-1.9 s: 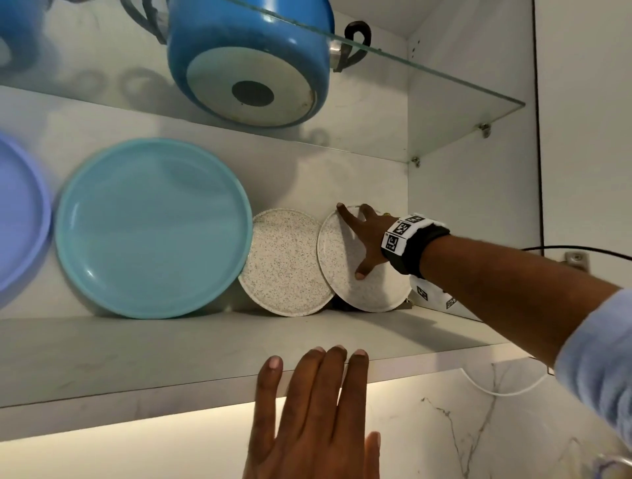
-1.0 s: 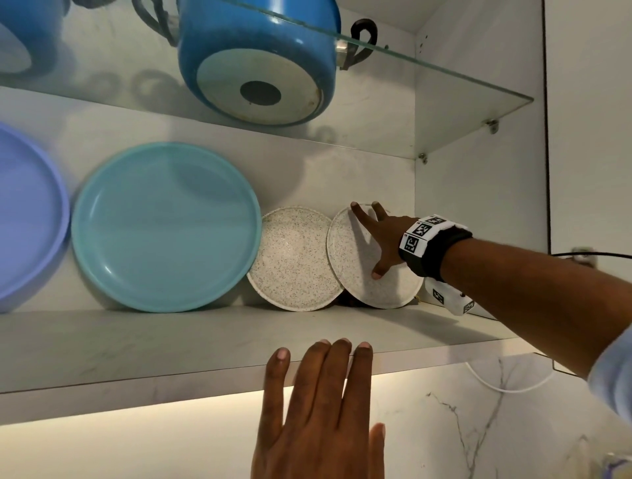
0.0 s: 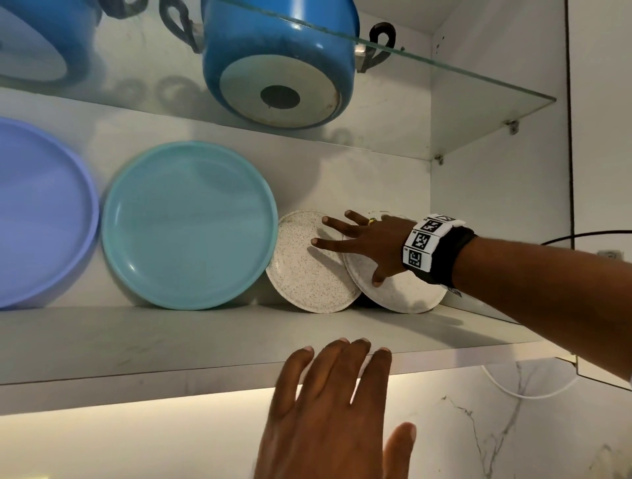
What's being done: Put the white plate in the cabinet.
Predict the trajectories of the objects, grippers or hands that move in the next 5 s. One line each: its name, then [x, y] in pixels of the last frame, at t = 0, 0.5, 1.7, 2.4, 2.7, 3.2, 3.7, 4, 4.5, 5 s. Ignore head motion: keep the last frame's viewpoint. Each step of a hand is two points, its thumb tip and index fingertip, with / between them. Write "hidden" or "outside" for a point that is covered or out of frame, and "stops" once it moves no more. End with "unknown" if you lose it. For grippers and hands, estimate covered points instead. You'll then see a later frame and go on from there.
left hand: [409, 423]/[378, 380] [264, 295]/[261, 258] [256, 263]/[261, 212] [252, 269]/[254, 219] [257, 270]/[256, 217] [263, 267]/[263, 208] [274, 268]/[268, 208] [269, 274]/[262, 213] [275, 266]/[258, 202] [304, 210]/[291, 199]
right hand: [378, 284]/[317, 236] [382, 280]/[318, 250] [365, 291]/[322, 293] [356, 284]/[316, 274] [355, 286]/[316, 279] [370, 297]/[357, 286] [353, 269]/[343, 242] [362, 274]/[336, 228] [395, 290]/[353, 222] [393, 268]/[358, 210]

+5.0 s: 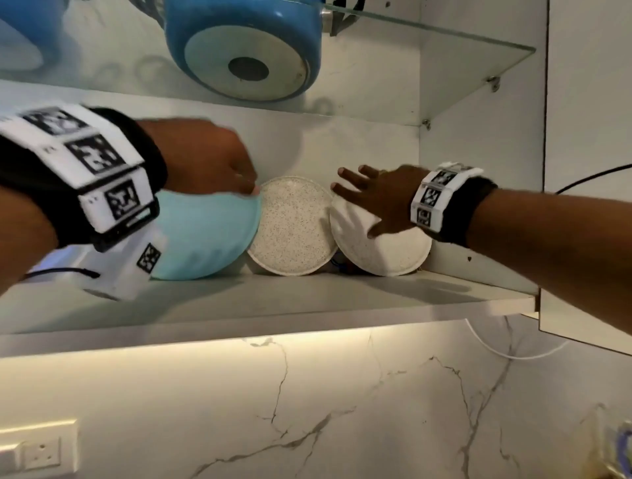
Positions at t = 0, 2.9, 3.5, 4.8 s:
white speckled plate: [381, 232] [381, 232] [407, 275] [419, 218]

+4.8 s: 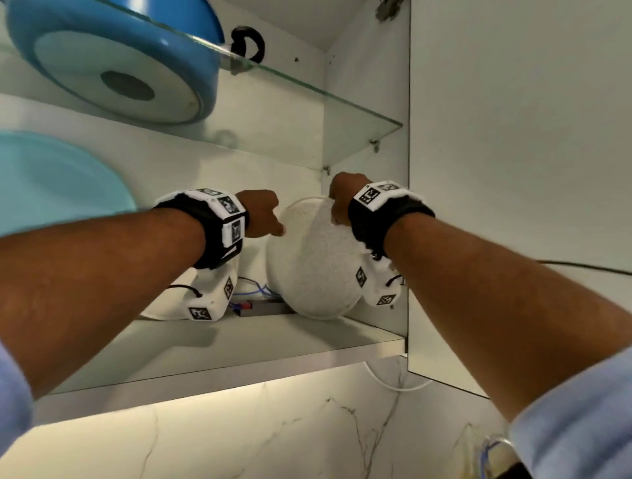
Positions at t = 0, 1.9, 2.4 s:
white speckled plate: [316, 258] [340, 269] [341, 268]
left hand: [287, 225]/[271, 201] [365, 280]/[341, 235] [365, 276]/[340, 234]
right hand: [333, 219]/[334, 204] [367, 230]/[358, 215] [358, 225]/[355, 216]

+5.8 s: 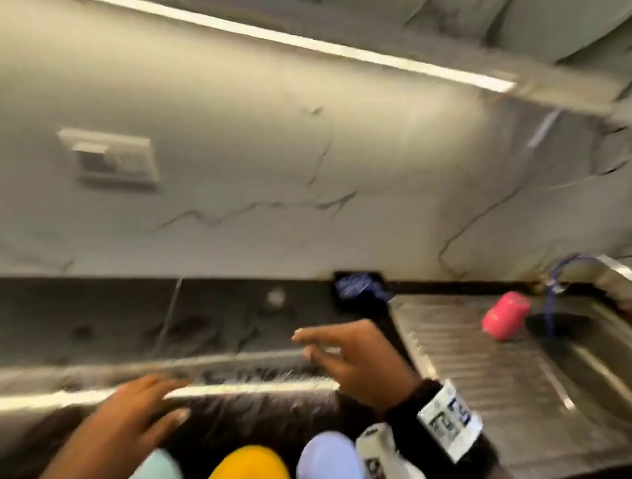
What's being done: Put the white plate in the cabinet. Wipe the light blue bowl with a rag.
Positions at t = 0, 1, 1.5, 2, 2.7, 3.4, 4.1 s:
light blue bowl: [156, 467] outside outside [201, 351] [361, 327] [325, 328] [311, 325]
dark blue checked rag: [360, 288] [360, 288] [360, 288] [360, 288] [360, 288] [349, 288] [381, 312]
left hand: [194, 415]/[202, 389] outside [55, 472]/outside [214, 362]/[195, 338] [319, 301]/[330, 310] [286, 317]/[292, 314] [271, 312]/[283, 312]
right hand: [301, 349]/[293, 342] outside/[103, 468] outside/[123, 420] [240, 371]/[239, 316] [389, 342]/[384, 319] [361, 294]/[354, 287] [395, 288]/[380, 292]

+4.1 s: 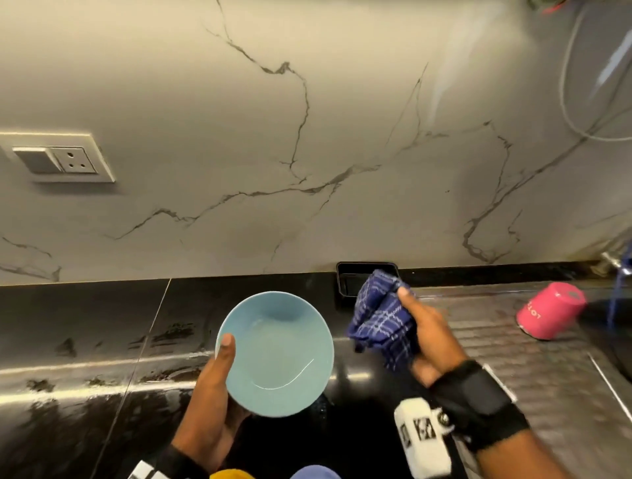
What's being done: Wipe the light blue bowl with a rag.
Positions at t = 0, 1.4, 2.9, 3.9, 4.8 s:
light blue bowl: [275, 354] [180, 388] [184, 361] [119, 383] [133, 367]
dark blue checked rag: [383, 319] [163, 433] [203, 372] [191, 369] [126, 407]
left hand: [228, 337]/[253, 330] [121, 364]/[158, 328] [82, 364]/[143, 306] [47, 341]/[96, 312] [49, 366]/[86, 321]
right hand: [396, 293]/[380, 295] outside/[120, 431] [202, 429]/[178, 399] [213, 409]/[177, 397] [120, 438]/[120, 412]

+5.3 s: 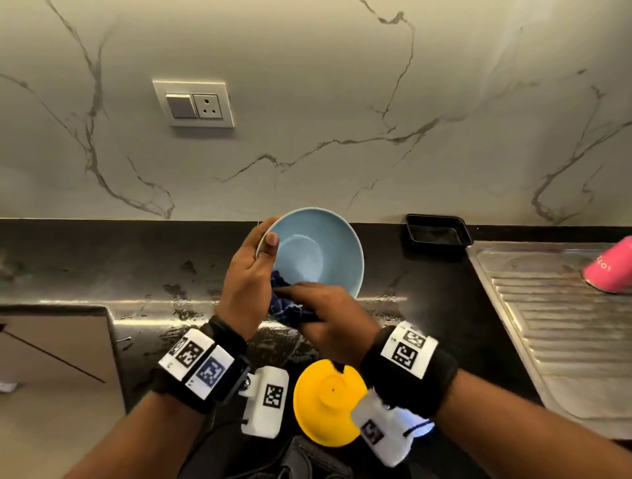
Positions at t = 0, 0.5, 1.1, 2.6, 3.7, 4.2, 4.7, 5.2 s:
light blue bowl: [310, 262] [317, 271] [305, 271] [323, 304] [300, 285] [314, 313] [309, 264] [333, 271]
dark blue checked rag: [286, 304] [298, 293] [315, 271] [344, 293] [330, 296] [375, 284] [364, 259] [379, 253]
left hand: [269, 231]/[282, 216] [277, 236]/[292, 228] [270, 235]/[283, 219] [297, 259]/[308, 247] [263, 239]/[282, 248] [293, 347]/[313, 320] [312, 310]/[310, 280] [346, 318]/[335, 286]
right hand: [296, 322]/[269, 293] [304, 316]/[273, 278] [329, 297]/[309, 265] [355, 311]/[352, 311] [343, 327]/[311, 318] [367, 298]/[338, 268] [360, 242]/[349, 217] [369, 234]/[355, 219]

